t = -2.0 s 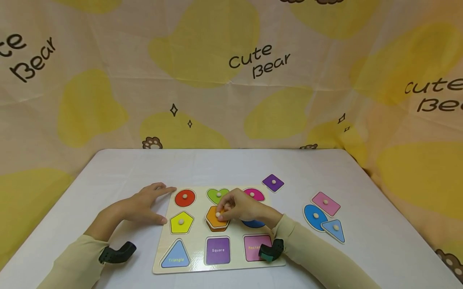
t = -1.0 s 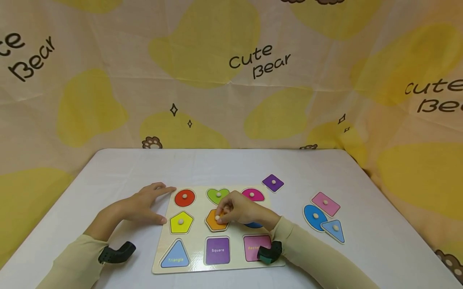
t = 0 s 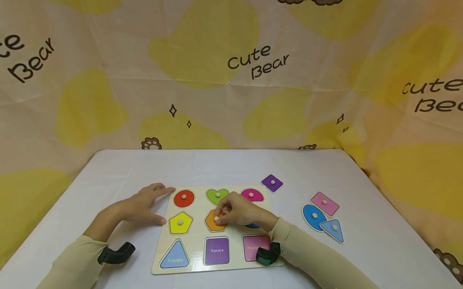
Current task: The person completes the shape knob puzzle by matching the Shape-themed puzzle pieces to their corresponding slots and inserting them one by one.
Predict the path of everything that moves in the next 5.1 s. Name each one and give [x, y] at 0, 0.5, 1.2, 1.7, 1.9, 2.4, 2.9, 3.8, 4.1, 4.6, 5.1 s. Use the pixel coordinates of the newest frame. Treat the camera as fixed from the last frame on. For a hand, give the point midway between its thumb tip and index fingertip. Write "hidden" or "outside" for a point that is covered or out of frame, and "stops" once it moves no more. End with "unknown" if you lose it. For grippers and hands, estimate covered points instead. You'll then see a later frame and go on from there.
right hand: [213, 222] [213, 222] [213, 222] [213, 218] [219, 216] [244, 209] [273, 205] [309, 211] [313, 215] [313, 218] [310, 216]

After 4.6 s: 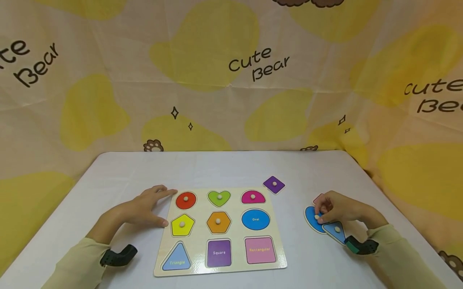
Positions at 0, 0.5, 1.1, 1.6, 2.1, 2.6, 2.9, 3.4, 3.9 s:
blue oval puzzle piece: [317, 219] [312, 216] [305, 208] [302, 207] [299, 209] [294, 212] [290, 215] [283, 213] [270, 210]
right hand: [316, 219] [312, 218] [304, 209] [301, 208] [298, 209] [292, 212] [289, 216] [281, 214] [269, 211]

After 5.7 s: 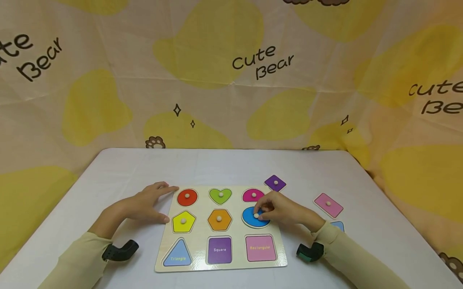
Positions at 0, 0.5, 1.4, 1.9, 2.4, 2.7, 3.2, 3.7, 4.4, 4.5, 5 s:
right hand: [254, 218] [253, 218] [253, 219] [256, 213] [264, 202] [277, 199] [298, 206] [320, 218] [333, 229] [333, 229] [335, 231]

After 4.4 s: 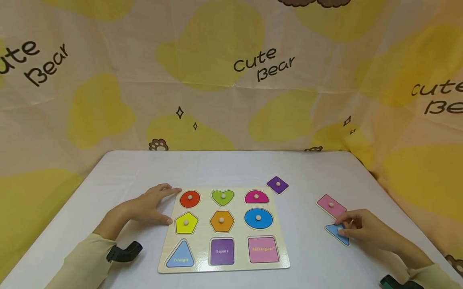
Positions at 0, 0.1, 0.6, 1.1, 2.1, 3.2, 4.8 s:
light blue triangle puzzle piece: [339, 233] [338, 232] [339, 232] [336, 230] [304, 220] [271, 224] [235, 238]
right hand: [336, 230] [336, 231] [338, 233] [335, 228] [301, 219] [268, 222] [233, 236]

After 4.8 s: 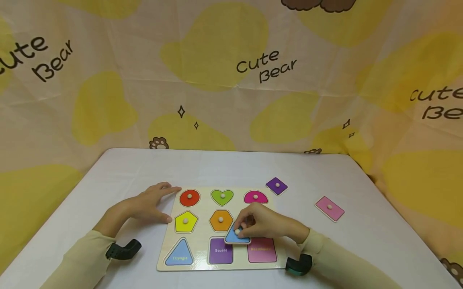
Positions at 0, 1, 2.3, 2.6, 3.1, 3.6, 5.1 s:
light blue triangle puzzle piece: [237, 235] [215, 240] [183, 254] stops
right hand: [233, 235] [211, 241] [178, 251] [176, 252] [174, 252] [174, 252] [179, 247]

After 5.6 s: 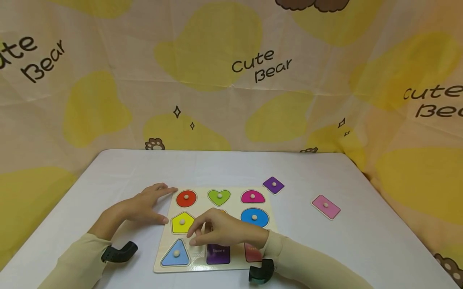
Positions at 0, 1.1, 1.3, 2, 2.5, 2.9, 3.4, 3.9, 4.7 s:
right hand: [185, 242] [225, 196] [236, 185] [263, 174] [271, 181] [271, 183] [272, 185] [272, 183] [267, 183]

